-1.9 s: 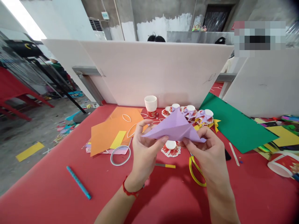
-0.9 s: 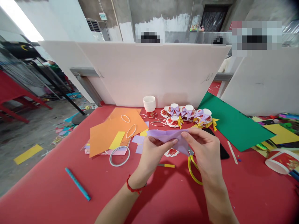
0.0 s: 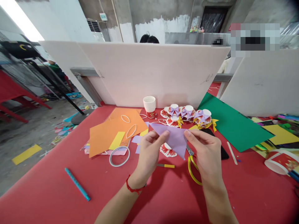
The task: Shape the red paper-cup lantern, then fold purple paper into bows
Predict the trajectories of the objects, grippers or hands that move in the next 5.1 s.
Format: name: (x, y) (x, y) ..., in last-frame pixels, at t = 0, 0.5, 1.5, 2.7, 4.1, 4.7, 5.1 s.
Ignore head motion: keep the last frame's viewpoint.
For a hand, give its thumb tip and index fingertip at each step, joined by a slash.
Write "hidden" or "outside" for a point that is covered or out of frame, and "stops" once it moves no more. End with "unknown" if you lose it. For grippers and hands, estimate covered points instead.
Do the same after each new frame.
purple square paper: (174, 138) (158, 144) (165, 128) (167, 148) (174, 131) (179, 123) (174, 134)
left hand: (172, 131)/(168, 134) (148, 120)/(147, 131) (159, 124)/(159, 126) (170, 134)/(174, 132) (156, 135)/(160, 134) (153, 129)/(148, 117) (168, 136)/(160, 116)
right hand: (182, 131)/(181, 135) (168, 142)/(170, 151) (176, 133)/(177, 137) (178, 134)/(185, 143) (185, 138)/(188, 134) (186, 135)/(189, 132) (179, 140)/(181, 128)

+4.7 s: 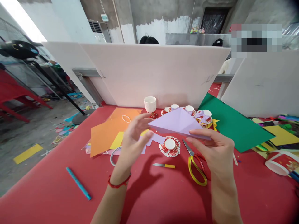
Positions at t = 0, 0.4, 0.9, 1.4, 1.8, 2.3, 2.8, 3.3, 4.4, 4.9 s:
purple square paper: (180, 123) (175, 133) (174, 140) (175, 131) (175, 126) (172, 125) (173, 131) (182, 126) (191, 131) (179, 140)
left hand: (155, 128)/(150, 117) (169, 135)/(161, 116) (165, 138)/(167, 133) (161, 138)/(160, 133) (154, 134)/(154, 135) (163, 132)/(150, 107) (164, 134)/(165, 129) (150, 130)/(152, 132) (159, 132)/(163, 132) (161, 136)/(170, 140)
right hand: (187, 135)/(189, 132) (180, 140)/(182, 128) (181, 145)/(182, 136) (184, 140)/(187, 132) (192, 135)/(194, 134) (186, 135)/(190, 135) (181, 140)/(181, 126) (194, 133)/(191, 132) (198, 133)/(196, 135) (197, 130)/(194, 131)

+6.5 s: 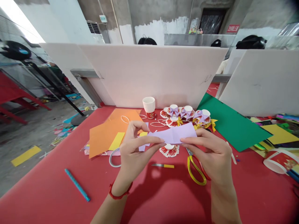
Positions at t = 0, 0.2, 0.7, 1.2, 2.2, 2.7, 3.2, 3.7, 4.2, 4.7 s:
purple square paper: (175, 134) (179, 135) (179, 142) (175, 147) (164, 144) (167, 137) (166, 142) (166, 136) (181, 140) (173, 143)
left hand: (164, 139)/(165, 141) (169, 144)/(172, 147) (153, 133)/(157, 133) (172, 142)/(173, 145) (161, 130)/(158, 135) (175, 139)/(174, 150) (159, 129)/(158, 141) (171, 135)/(168, 142) (177, 146)/(176, 148) (168, 137)/(169, 147)
right hand: (181, 140)/(178, 140) (181, 141)/(177, 142) (189, 136)/(187, 137) (177, 140)/(174, 143) (171, 141)/(168, 139) (174, 139)/(174, 142) (170, 145)/(171, 147) (170, 145)/(172, 144) (189, 131)/(187, 134) (180, 136)/(179, 140)

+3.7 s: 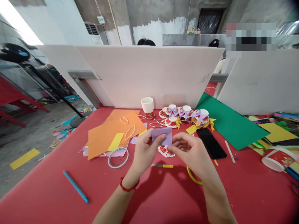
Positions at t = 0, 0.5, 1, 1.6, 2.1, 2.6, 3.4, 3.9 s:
purple square paper: (162, 136) (177, 139) (168, 143) (167, 151) (166, 145) (169, 136) (168, 137) (166, 132)
left hand: (167, 135)/(164, 142) (173, 145)/(172, 148) (164, 137)/(164, 147) (167, 139)/(168, 149) (158, 137)/(157, 149) (163, 144)/(173, 145) (174, 155)/(174, 155) (166, 141)/(165, 146)
right hand: (166, 145)/(168, 144) (184, 130)/(182, 134) (175, 135)/(174, 139) (171, 139)/(170, 144) (176, 139)/(174, 144) (182, 143)/(173, 145) (174, 150)/(171, 151) (168, 145)/(169, 148)

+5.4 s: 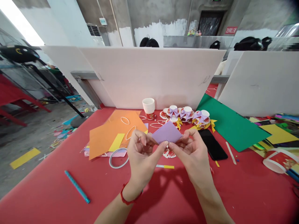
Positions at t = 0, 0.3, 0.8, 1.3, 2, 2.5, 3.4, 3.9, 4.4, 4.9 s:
purple square paper: (168, 133) (170, 133) (174, 132) (175, 135) (180, 139) (174, 155) (166, 151) (169, 151) (167, 152) (172, 151)
left hand: (170, 141)/(148, 145) (173, 139)/(150, 142) (174, 142)/(159, 135) (169, 140)/(168, 150) (168, 141)/(168, 149) (165, 149)/(162, 162) (167, 141)/(167, 148) (168, 144)/(171, 143) (165, 137)/(161, 139) (170, 146)/(175, 143)
right hand: (166, 143)/(184, 140) (169, 144)/(190, 141) (172, 140)/(189, 137) (169, 142)/(175, 137) (171, 140)/(172, 144) (168, 145)/(171, 150) (172, 142)/(171, 147) (174, 138)/(172, 144) (174, 142)/(169, 146) (178, 143)/(170, 140)

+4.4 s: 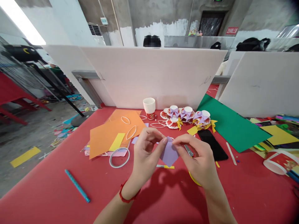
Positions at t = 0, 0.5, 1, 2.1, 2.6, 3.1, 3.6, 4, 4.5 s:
purple square paper: (169, 152) (174, 151) (173, 144) (180, 141) (171, 137) (174, 134) (172, 131) (172, 131) (169, 133)
left hand: (166, 137)/(162, 139) (171, 146)/(177, 144) (172, 147)/(177, 144) (178, 158)/(173, 158) (169, 149)/(173, 158) (173, 143)/(171, 154) (175, 136)/(167, 147) (176, 138)/(170, 145) (174, 138)/(172, 137)
right hand: (175, 142)/(171, 146) (179, 144)/(172, 140) (179, 146)/(173, 143) (192, 158)/(186, 152) (181, 148)/(188, 144) (174, 145)/(189, 133) (175, 140)/(185, 131) (174, 140)/(185, 129) (175, 138)/(180, 130)

